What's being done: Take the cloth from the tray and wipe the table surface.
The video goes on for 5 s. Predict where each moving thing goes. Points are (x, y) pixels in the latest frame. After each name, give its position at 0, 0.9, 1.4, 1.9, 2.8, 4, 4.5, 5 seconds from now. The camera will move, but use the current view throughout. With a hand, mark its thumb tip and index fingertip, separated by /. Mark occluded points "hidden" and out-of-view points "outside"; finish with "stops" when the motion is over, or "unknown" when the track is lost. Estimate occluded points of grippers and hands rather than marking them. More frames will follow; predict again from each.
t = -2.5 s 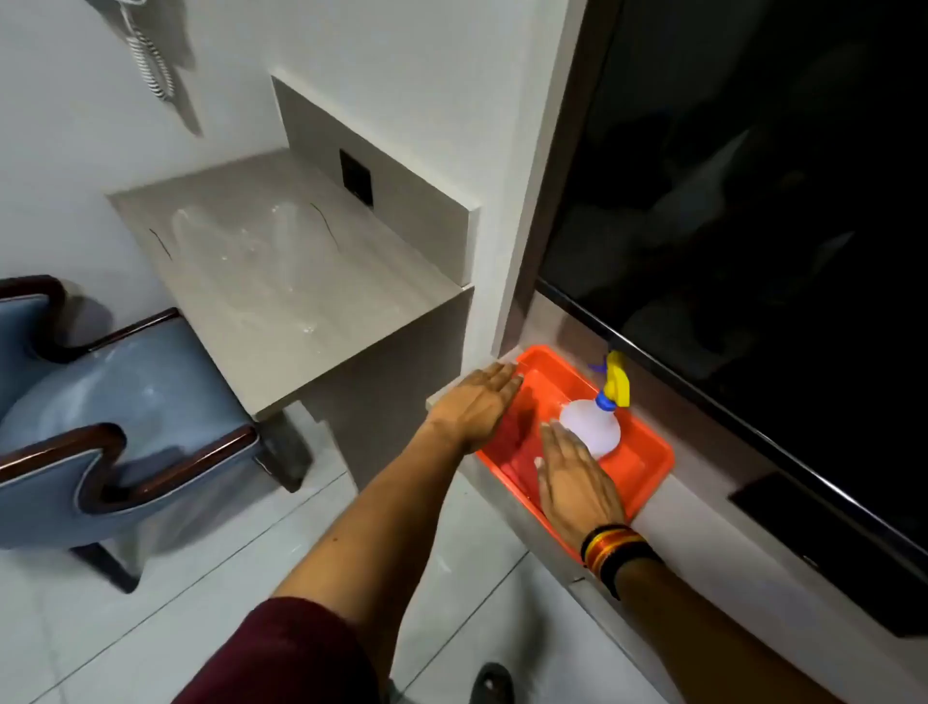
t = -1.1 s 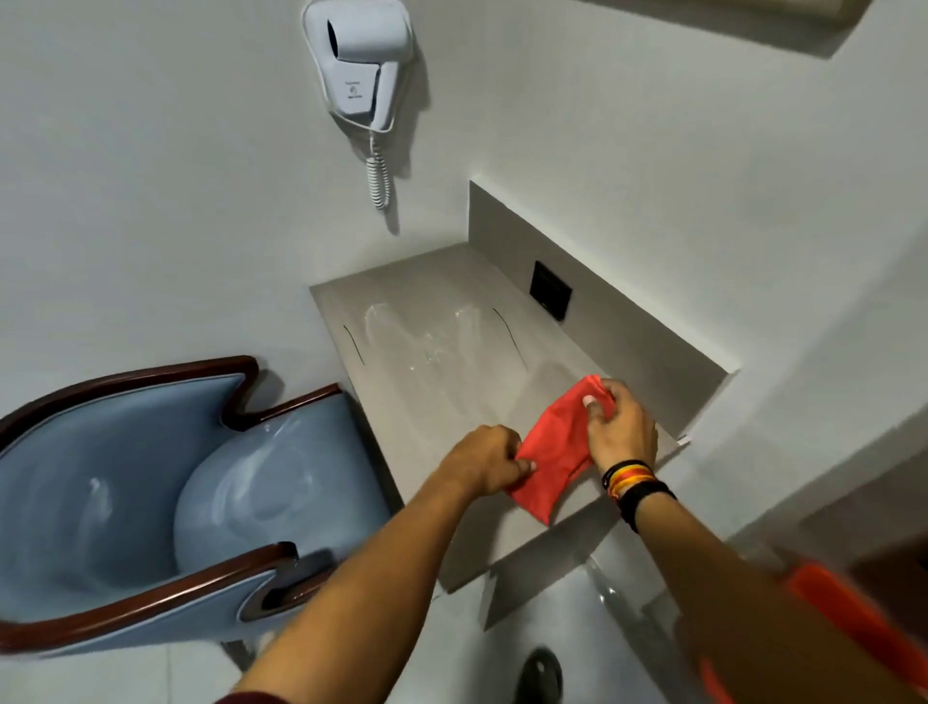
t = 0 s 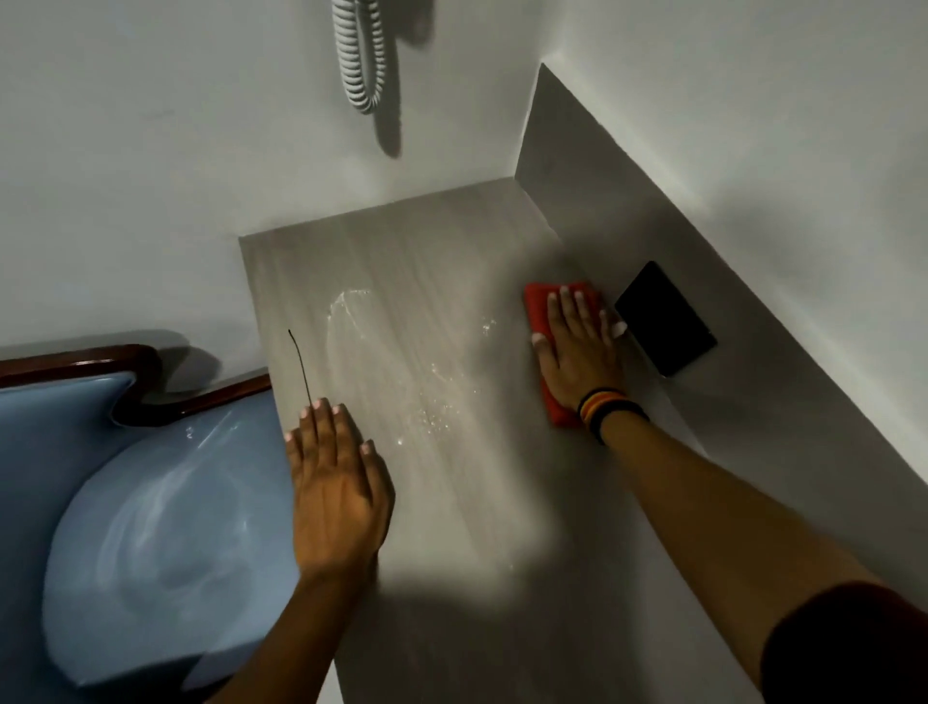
red cleaning cloth: (563, 353) (589, 480) (570, 434) (563, 414) (558, 385) (520, 441) (482, 387) (348, 330)
right hand: (542, 338)/(558, 300) (559, 464)/(577, 417) (547, 423)/(557, 380) (542, 398)/(552, 359) (537, 371)/(551, 334) (500, 442)/(493, 391) (471, 378)/(460, 341) (331, 324)/(320, 291)

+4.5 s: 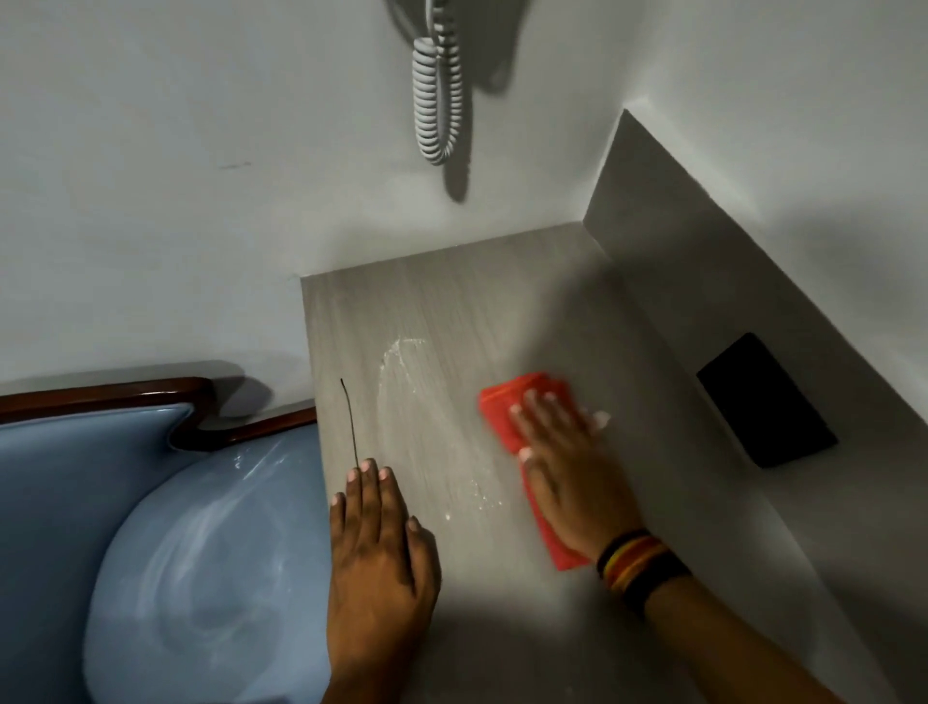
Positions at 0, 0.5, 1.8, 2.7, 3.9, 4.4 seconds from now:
red cleaning cloth: (544, 464) (403, 388) (422, 361) (378, 505) (352, 390) (355, 405)
left hand: (415, 524)/(386, 468) (409, 528)/(384, 480) (455, 351)/(410, 315) (407, 465)/(367, 417) (378, 359)/(352, 331) (379, 379)/(353, 347)
right hand: (531, 451)/(520, 406) (386, 380)/(377, 342) (498, 348)/(501, 313) stops

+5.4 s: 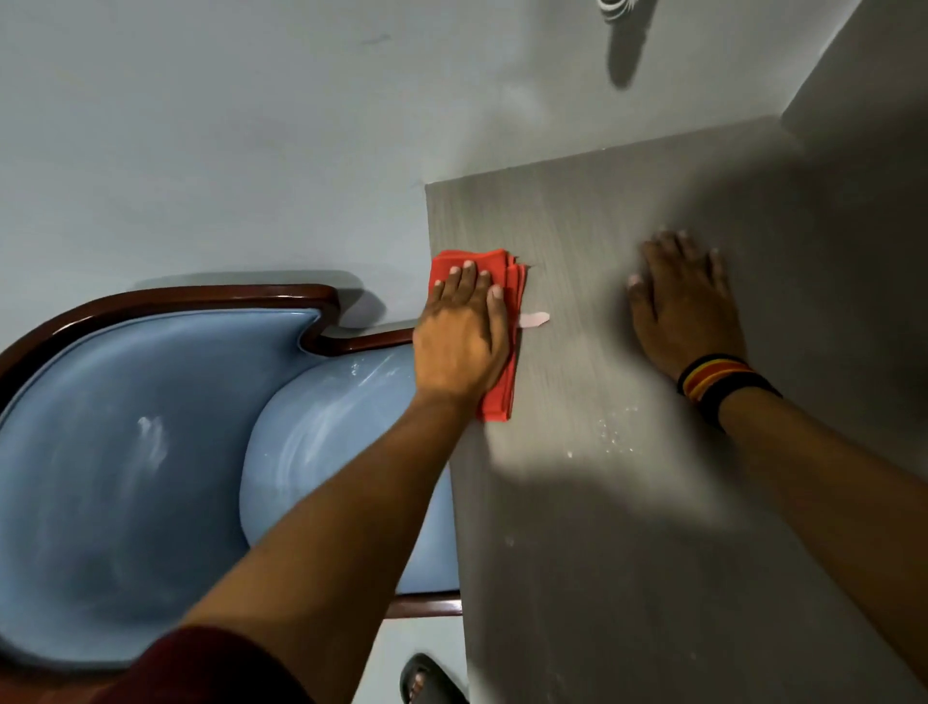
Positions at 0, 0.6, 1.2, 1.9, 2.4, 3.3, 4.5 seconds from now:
red cleaning cloth: (477, 332) (478, 322) (585, 505) (601, 518) (630, 505) (639, 686) (516, 644)
left hand: (492, 289)/(479, 271) (496, 284)/(480, 255) (622, 484)/(605, 414) (640, 515)/(631, 443) (663, 493)/(662, 427) (688, 691)/(682, 600) (534, 617)/(511, 546)
right hand: (643, 280)/(651, 248) (641, 276)/(648, 243) (646, 275)/(648, 246) (778, 381)/(775, 338) (799, 475)/(799, 424) (846, 703)/(836, 626) outside/(838, 628)

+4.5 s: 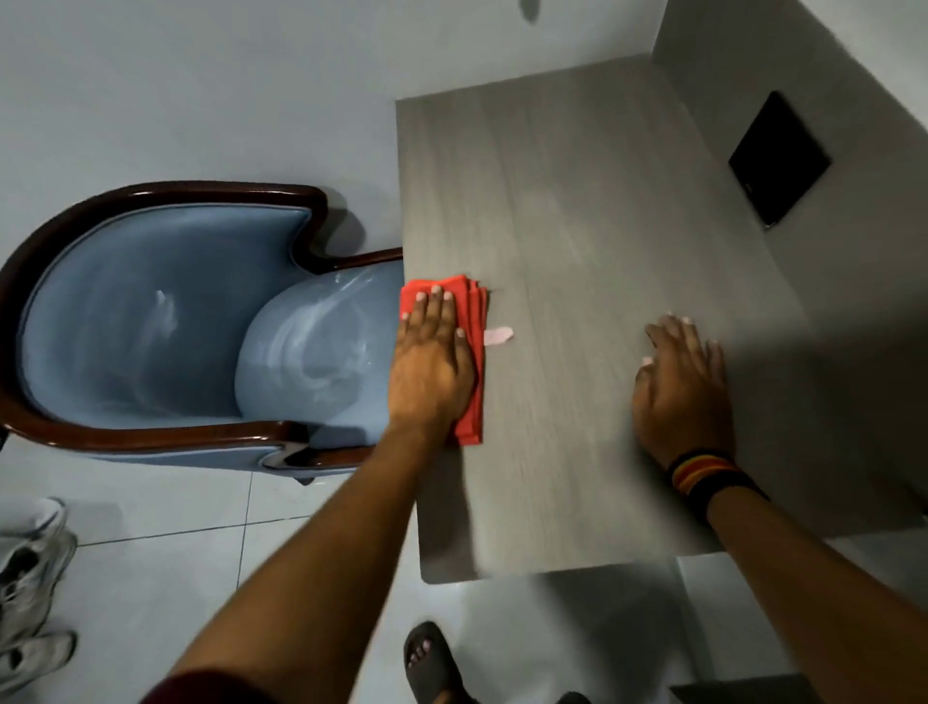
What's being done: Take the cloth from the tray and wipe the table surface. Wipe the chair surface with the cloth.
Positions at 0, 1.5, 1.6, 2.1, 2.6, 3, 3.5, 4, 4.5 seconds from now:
red cleaning cloth: (445, 359) (378, 520) (307, 472) (300, 335) (347, 321) (372, 316) (317, 334) (294, 346) (304, 329)
left hand: (456, 330)/(442, 291) (341, 579)/(337, 584) (255, 522)/(263, 526) (264, 361)/(253, 370) (326, 351)/(323, 355) (264, 335)/(254, 320) stops
right hand: (655, 364)/(656, 330) (403, 456)/(425, 454) (344, 417)/(361, 412) (325, 294)/(345, 295) (354, 292)/(370, 288) (352, 318)/(380, 297) (313, 346)/(309, 318) (291, 356)/(284, 332) (290, 333)/(297, 307)

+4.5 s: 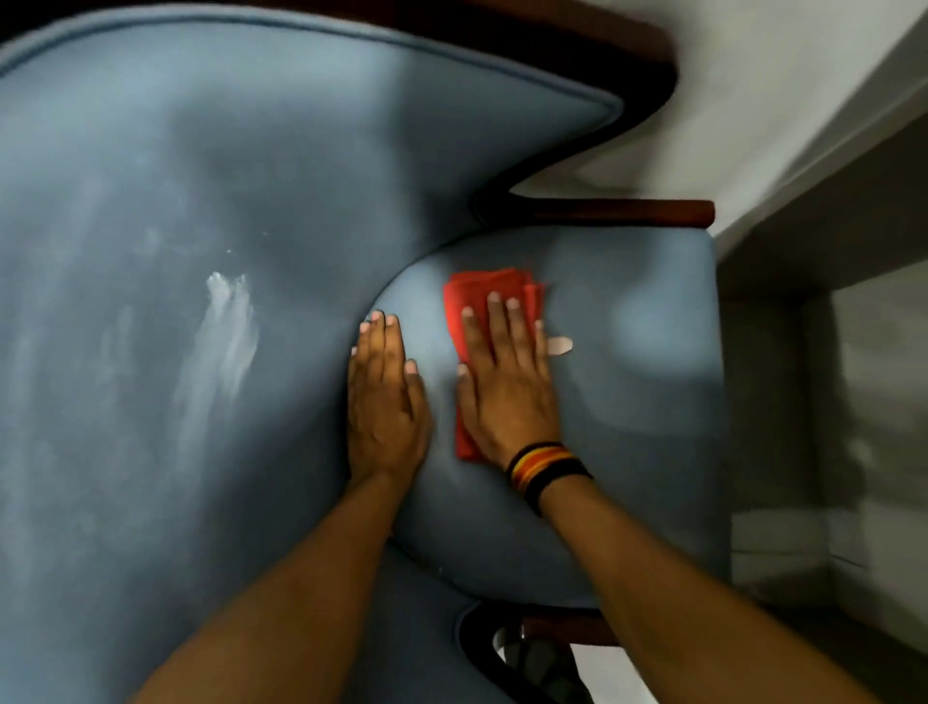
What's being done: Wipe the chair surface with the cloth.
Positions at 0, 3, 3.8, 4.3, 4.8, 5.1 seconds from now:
red cleaning cloth: (494, 360) (486, 497) (542, 494) (420, 651) outside (223, 631)
left hand: (403, 363)/(383, 320) (461, 457)/(385, 468) (570, 440)/(538, 448) (173, 427)/(186, 405) outside/(5, 430) outside
right hand: (467, 365)/(478, 307) (589, 362)/(613, 308) (591, 449)/(562, 439) (370, 581)/(390, 567) outside/(217, 608) (182, 558)/(268, 502)

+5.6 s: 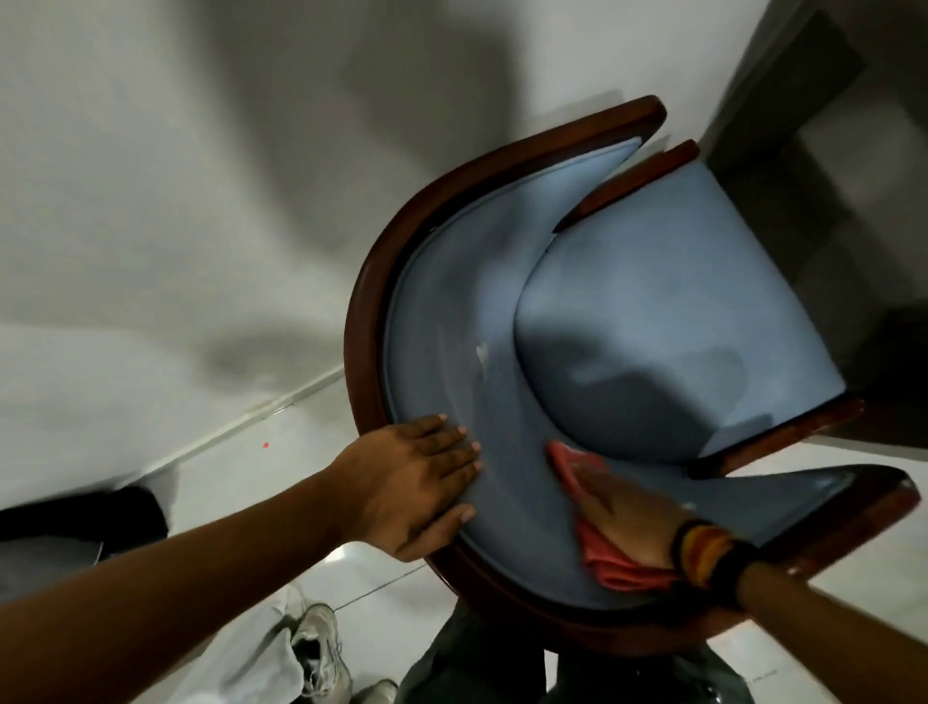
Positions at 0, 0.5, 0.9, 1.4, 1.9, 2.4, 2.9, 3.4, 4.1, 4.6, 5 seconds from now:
red cleaning cloth: (602, 525) (500, 452) (483, 448) (471, 386) (465, 302) (499, 296) (618, 488) (729, 507) (636, 544) (685, 490) outside
left hand: (460, 499)/(469, 454) (468, 502)/(472, 464) (410, 404)/(431, 389) (407, 398)/(426, 387) (407, 402)/(424, 391) (404, 402)/(426, 393) (415, 398)/(427, 394) (467, 478)/(464, 442) (598, 459)/(567, 474) (624, 446)/(601, 421) outside
right hand: (572, 481)/(558, 439) (497, 427)/(509, 390) (481, 416)/(506, 379) (473, 374)/(498, 335) (479, 288)/(515, 272) (495, 285)/(519, 275) (595, 488)/(604, 476) (718, 530)/(685, 472) (637, 547)/(600, 516) (709, 554)/(700, 498) outside

